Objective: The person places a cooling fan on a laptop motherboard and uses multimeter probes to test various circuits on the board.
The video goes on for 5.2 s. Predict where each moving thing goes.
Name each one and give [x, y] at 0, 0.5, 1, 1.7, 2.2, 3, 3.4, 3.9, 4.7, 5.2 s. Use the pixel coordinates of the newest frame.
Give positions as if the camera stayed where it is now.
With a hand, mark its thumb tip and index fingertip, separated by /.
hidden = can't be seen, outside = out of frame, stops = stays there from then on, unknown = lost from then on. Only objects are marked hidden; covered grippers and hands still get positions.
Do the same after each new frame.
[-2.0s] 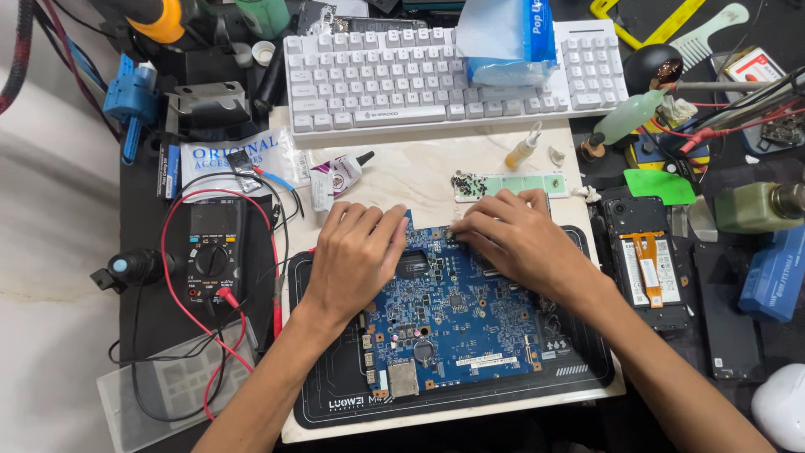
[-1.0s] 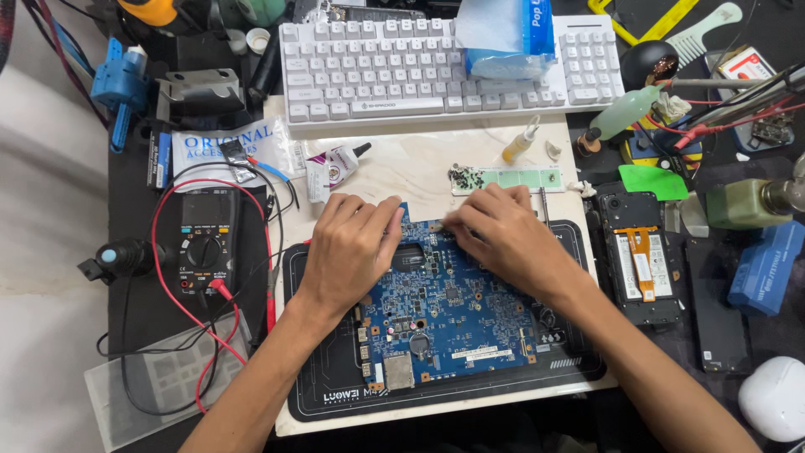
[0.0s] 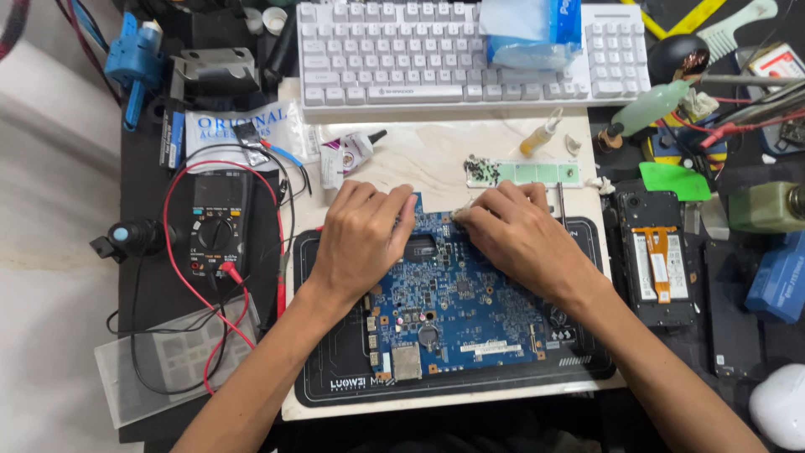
stained greenish tissue wad: [457, 218] [504, 221] [504, 211] [469, 217] [449, 224] [454, 230] [447, 249] [481, 228] [472, 214] [458, 227]
right hand: [469, 235]/[464, 220] [512, 225]/[509, 214] [507, 220]/[506, 184] [477, 226]/[474, 218] [460, 235]/[459, 231] [463, 240]/[462, 237] [457, 248]/[456, 245] [493, 235]/[491, 234] [481, 225]/[483, 219] [467, 238]/[464, 234]

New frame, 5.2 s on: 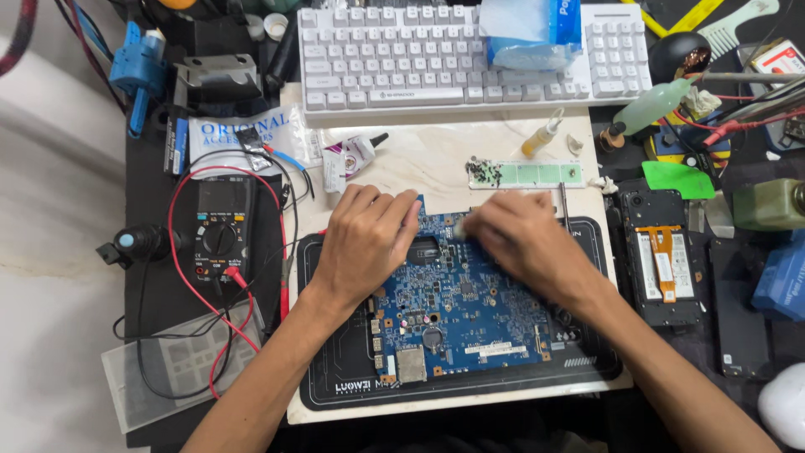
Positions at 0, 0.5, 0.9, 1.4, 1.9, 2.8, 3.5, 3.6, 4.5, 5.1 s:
stained greenish tissue wad: [460, 229] [453, 257] [474, 236] [467, 233] [464, 232] [585, 226] stops
small white folded tissue piece: [574, 145] [574, 145] [574, 145] [574, 145] [574, 145] [574, 145] [487, 225] [477, 232] [449, 241] [444, 249]
right hand: [469, 240]/[466, 235] [471, 264]/[461, 260] [486, 250]/[478, 243] [483, 239]/[477, 236] [473, 246]/[468, 239] [615, 161]/[603, 138] [501, 239]/[489, 218] [489, 246]/[479, 231] [471, 257]/[454, 243] [468, 262]/[451, 253]

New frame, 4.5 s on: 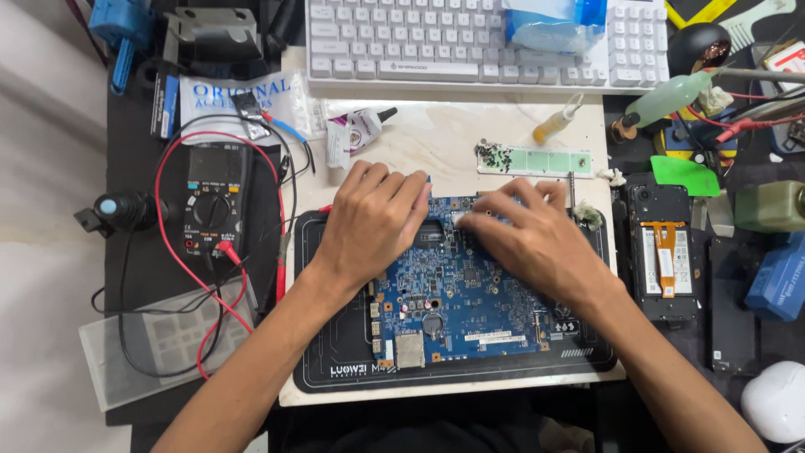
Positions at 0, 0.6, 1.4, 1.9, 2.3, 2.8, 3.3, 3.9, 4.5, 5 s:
pale green squeeze bottle: [665, 99] [665, 99] [665, 99] [665, 99] [665, 99] [665, 99] [707, 79] [720, 48] [414, 232] [414, 232]
small white folded tissue piece: [458, 221] [451, 229] [459, 235] [554, 179] [532, 216] [558, 213] outside outside [713, 155] [661, 170]
left hand: [425, 193]/[419, 185] [426, 195]/[420, 184] [425, 191]/[419, 183] [478, 268]/[474, 232] [471, 250]/[473, 203] [537, 204]/[549, 188] [699, 107]/[709, 59] [752, 109]/[754, 22] [415, 256]/[420, 208] [404, 254]/[416, 208]
right hand: [479, 239]/[462, 224] [475, 244]/[459, 234] [481, 244]/[461, 232] [563, 191]/[561, 180] [540, 227]/[538, 210] [577, 222]/[567, 208] outside outside [719, 160]/[727, 156] [675, 176]/[684, 164]

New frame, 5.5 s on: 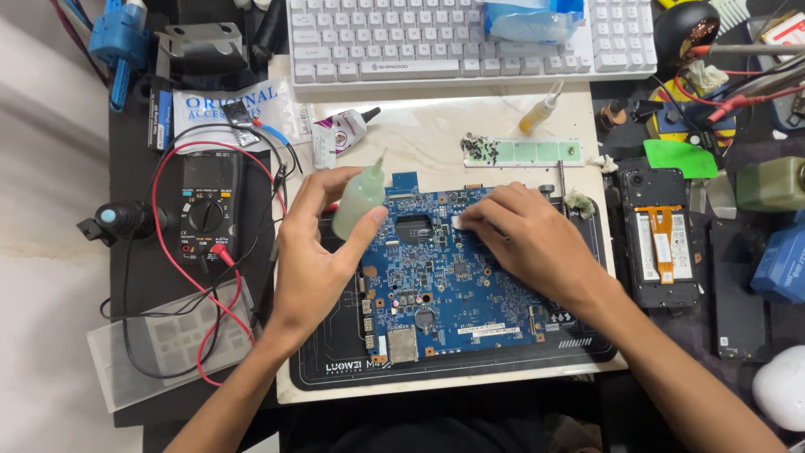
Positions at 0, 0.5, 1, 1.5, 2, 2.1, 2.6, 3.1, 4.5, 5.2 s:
pale green squeeze bottle: [360, 203] [358, 198] [365, 207] [368, 210] stops
small white folded tissue piece: [458, 221] [442, 199] [437, 218] [427, 213] [460, 201] [454, 215] [469, 200] [455, 230] [462, 217] [468, 186]
left hand: [382, 213]/[366, 174] [373, 215]/[350, 170] [381, 222]/[355, 178] [383, 227]/[359, 184] stops
right hand: [474, 227]/[473, 217] [460, 218]/[459, 208] [454, 226]/[448, 215] [453, 224]/[445, 215] [469, 228]/[464, 218] [469, 225]/[468, 218] [471, 220]/[469, 210] [474, 234]/[468, 225] [483, 232]/[476, 221] [476, 208]/[471, 197]

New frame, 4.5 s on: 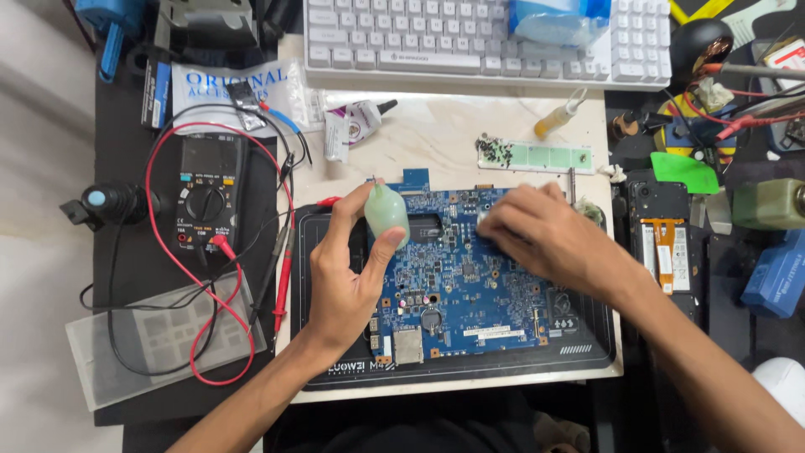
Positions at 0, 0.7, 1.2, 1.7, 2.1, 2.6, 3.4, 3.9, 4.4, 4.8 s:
small white folded tissue piece: [483, 221] [484, 191] [467, 203] [528, 212] [630, 151] stops
right hand: [497, 238]/[491, 226] [492, 212]/[487, 201] [471, 224]/[466, 215] [549, 225]/[538, 220] [514, 290]/[507, 219] [498, 299]/[475, 227] [491, 305]/[479, 223] [495, 331]/[491, 240] [474, 302]/[459, 223] [485, 293]/[470, 222]

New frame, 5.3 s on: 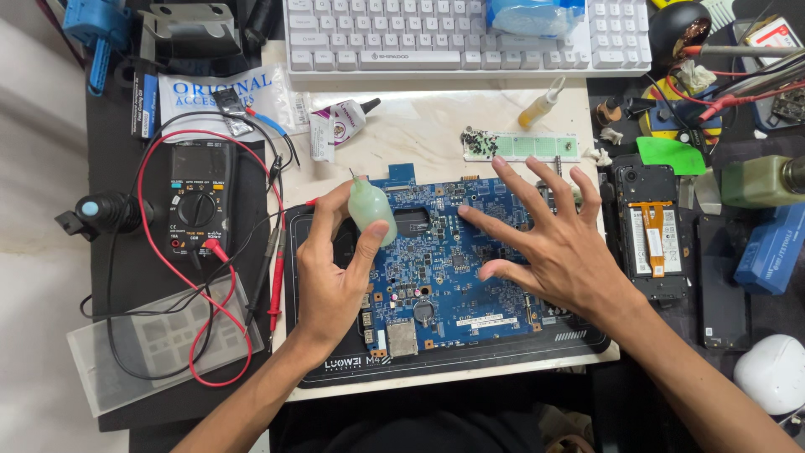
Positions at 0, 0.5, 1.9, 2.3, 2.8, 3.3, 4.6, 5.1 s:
pale green squeeze bottle: [371, 213] [370, 211] [370, 209] [372, 211] [373, 211] [380, 213] [617, 84] [634, 90]
left hand: [383, 225]/[362, 184] [382, 224]/[358, 182] [383, 222]/[360, 180] [383, 222]/[360, 182] [384, 224]/[361, 184] [393, 223]/[369, 182] [623, 103]/[615, 64] [653, 151]/[635, 84]
right hand: [476, 280]/[464, 215] [474, 281]/[461, 214] [472, 360]/[490, 281] [475, 378]/[454, 289] [508, 383]/[506, 295] [501, 400]/[521, 326] [507, 353]/[525, 316] [506, 314]/[522, 311]

